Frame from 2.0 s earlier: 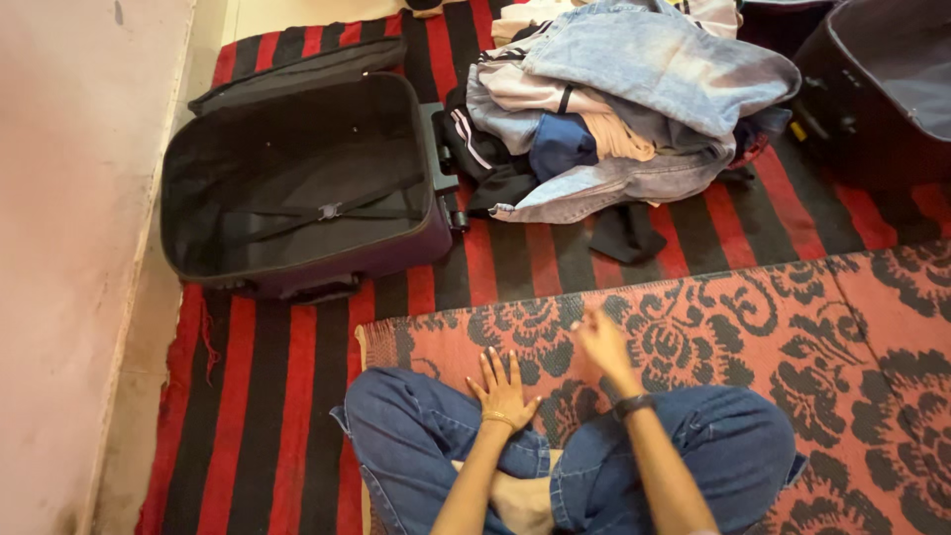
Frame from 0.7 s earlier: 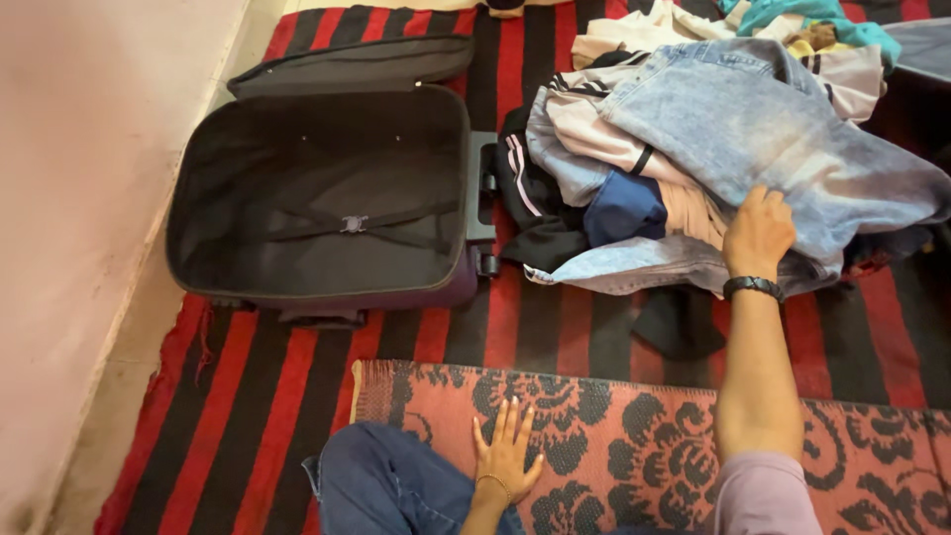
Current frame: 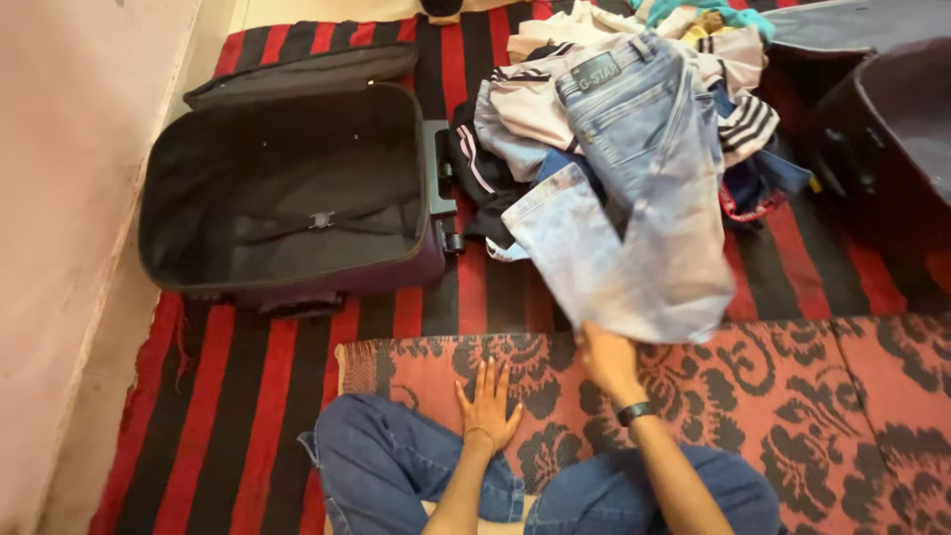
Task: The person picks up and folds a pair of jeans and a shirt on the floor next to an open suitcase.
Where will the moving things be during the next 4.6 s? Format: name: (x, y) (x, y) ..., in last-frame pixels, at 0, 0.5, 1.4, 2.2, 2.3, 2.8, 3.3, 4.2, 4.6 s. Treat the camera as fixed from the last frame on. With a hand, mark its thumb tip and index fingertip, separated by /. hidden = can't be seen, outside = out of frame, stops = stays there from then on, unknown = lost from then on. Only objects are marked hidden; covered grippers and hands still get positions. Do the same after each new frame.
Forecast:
light blue faded jeans: (654, 208) (630, 261) (610, 263) (606, 279) (604, 287) (502, 472) (497, 445) (470, 441) (600, 392)
left hand: (520, 406)/(504, 365) (494, 424)/(475, 392) (528, 408)/(524, 391) (488, 350)/(484, 350) (463, 327)/(458, 337) (318, 347)/(308, 326) (431, 489)/(413, 445) (473, 363)/(460, 354) (521, 255)/(511, 243)
right hand: (587, 342)/(586, 336) (512, 493)/(521, 484) (678, 342)/(709, 318) (720, 288)/(729, 278) (740, 282)/(744, 278) outside (597, 422)/(616, 407) outside outside/(810, 526)

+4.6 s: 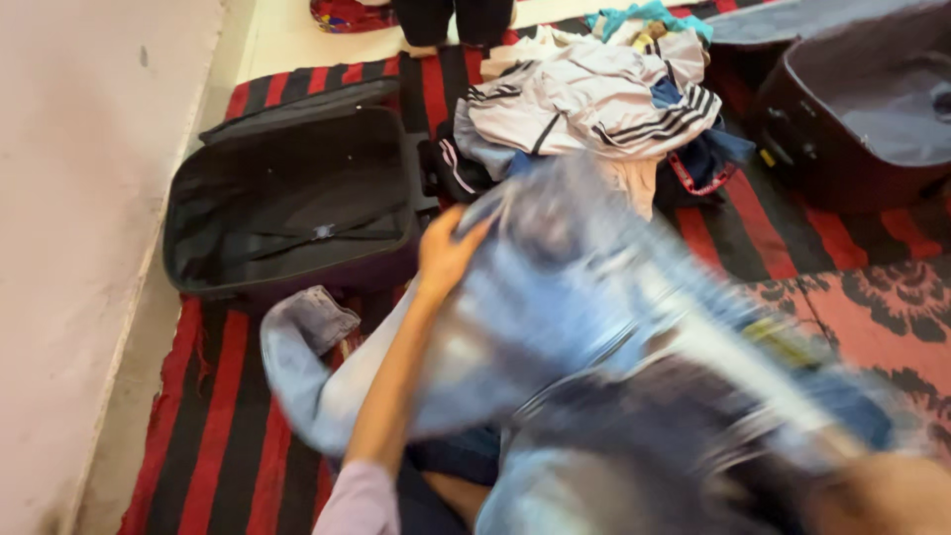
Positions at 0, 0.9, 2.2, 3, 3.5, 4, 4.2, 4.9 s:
light blue faded jeans: (572, 342) (679, 350) (609, 334) (602, 387) (592, 406) (616, 414) (677, 378) (664, 379)
left hand: (490, 229)/(481, 222) (456, 399)/(436, 384) (360, 240)/(336, 225) (413, 397)/(405, 369) (511, 408)/(513, 363) (531, 386)/(544, 362) (587, 346)/(603, 321) (407, 352)/(373, 346)
right hand: (751, 463)/(755, 419) (507, 451)/(505, 414) (515, 398)/(490, 385) (787, 405)/(788, 398) (755, 410)/(807, 394) (774, 404)/(811, 395) (881, 342)/(942, 332) (513, 461)/(503, 428)

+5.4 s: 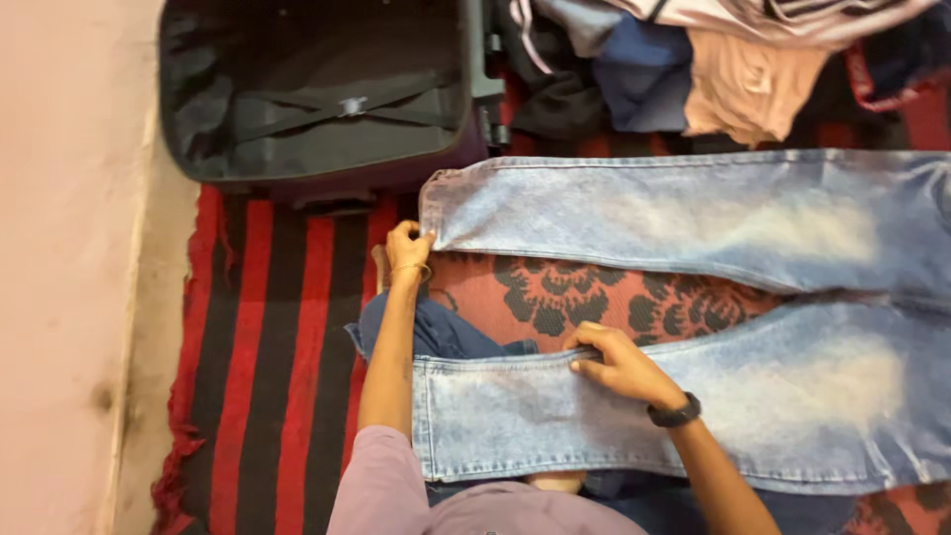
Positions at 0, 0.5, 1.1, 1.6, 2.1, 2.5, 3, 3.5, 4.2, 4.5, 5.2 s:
light blue faded jeans: (736, 305) (738, 301) (754, 301) (765, 310) (777, 333) (777, 318) (760, 301) (755, 285) (767, 265) (784, 263) (772, 263)
open purple suitcase with black lining: (319, 82) (334, 67) (304, 56) (326, 50) stops
left hand: (432, 233)/(420, 231) (358, 185)/(321, 162) (323, 161)/(289, 144) (337, 172)/(302, 153) (467, 247)/(441, 202) (433, 178)/(440, 146) (523, 351)/(515, 324) (532, 353)/(524, 329) (547, 265)/(550, 220) (537, 145)/(537, 139) (487, 330)/(469, 316)
right hand: (580, 372)/(574, 360) (570, 374)/(563, 358) (572, 382)/(563, 366) (525, 389)/(535, 363) (584, 393)/(593, 381) (574, 386)/(582, 380) (778, 335)/(785, 308) (793, 296)/(804, 273) (828, 250)/(881, 212) (708, 325)/(740, 285) (757, 290)/(756, 257)

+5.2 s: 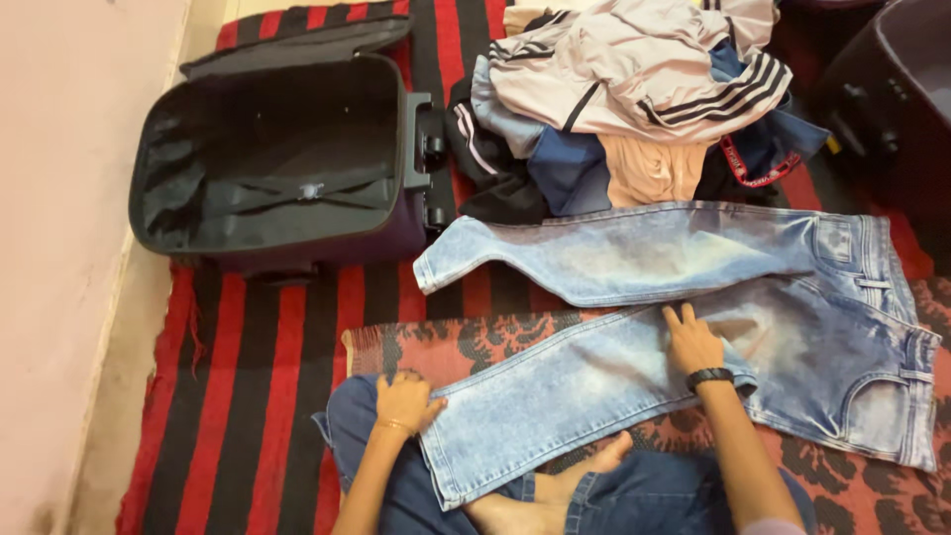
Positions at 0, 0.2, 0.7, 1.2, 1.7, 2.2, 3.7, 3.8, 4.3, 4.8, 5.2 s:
light blue faded jeans: (676, 312) (673, 315) (673, 319) (665, 319) (665, 319) (627, 342) (630, 356) stops
left hand: (443, 405)/(427, 394) (448, 395)/(439, 385) (407, 369)/(405, 351) (522, 414)/(518, 358) (467, 447)/(470, 374) (393, 375)/(394, 371) (501, 400)/(492, 362) unknown
right hand: (674, 339)/(667, 311) (669, 328)/(658, 303) (653, 303)/(658, 292) (525, 388)/(532, 351) (572, 376)/(599, 340) (523, 423)/(517, 406) (745, 412)/(779, 392) (729, 421)/(758, 393) (784, 439)/(826, 425) (765, 409)/(796, 425) (509, 420)/(509, 383)

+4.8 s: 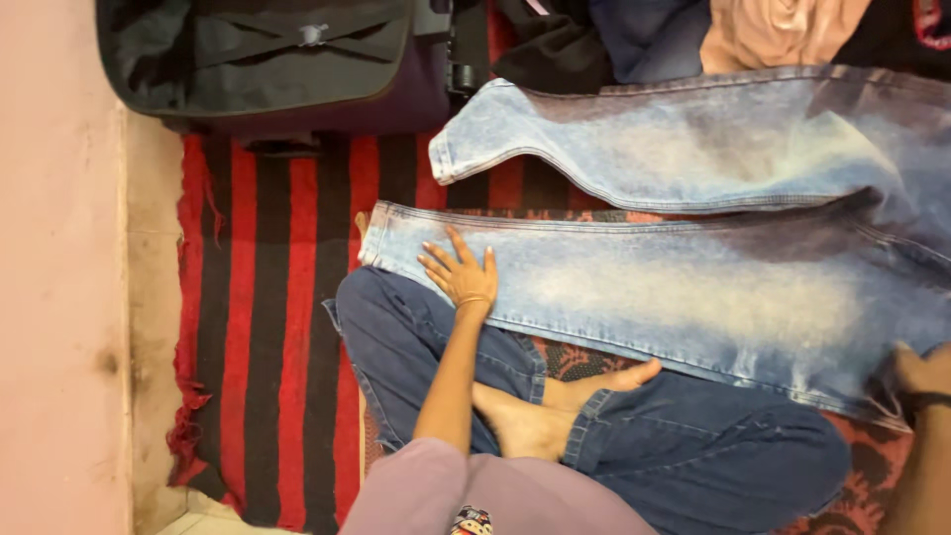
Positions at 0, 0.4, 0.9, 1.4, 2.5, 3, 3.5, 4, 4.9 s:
left hand: (496, 252)/(455, 226) (488, 249)/(445, 225) (485, 250)/(441, 226) (482, 254)/(440, 230) (632, 322)/(630, 273) (493, 240)/(455, 218) (484, 244)/(442, 224) (484, 248)/(443, 227) (511, 251)/(483, 215)
right hand: (880, 318)/(915, 339) (548, 298)/(552, 258) (700, 262)/(758, 240) (814, 284)/(868, 268) (838, 342)/(896, 310) (850, 326)/(920, 298) (587, 299)/(627, 262) (733, 278)/(781, 240) outside

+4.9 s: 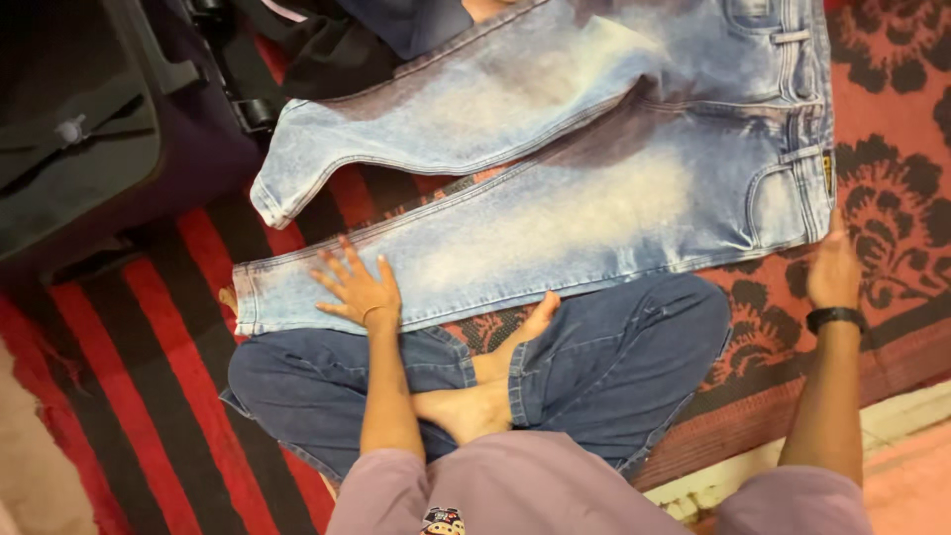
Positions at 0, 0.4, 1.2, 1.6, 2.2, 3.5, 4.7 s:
light blue faded jeans: (557, 171) (555, 162) (555, 162) (555, 162) (555, 162) (562, 124) (558, 204)
left hand: (387, 258)/(344, 237) (378, 259)/(336, 241) (378, 262)/(336, 245) (377, 257)/(333, 239) (337, 211)/(325, 201) (157, 72)/(155, 83) (294, 304)/(285, 280)
right hand: (835, 231)/(837, 212) (704, 149)/(730, 130) (639, 161)/(673, 120) (692, 150)/(740, 120) (676, 48)/(696, 28) outside (613, 122)/(620, 96)

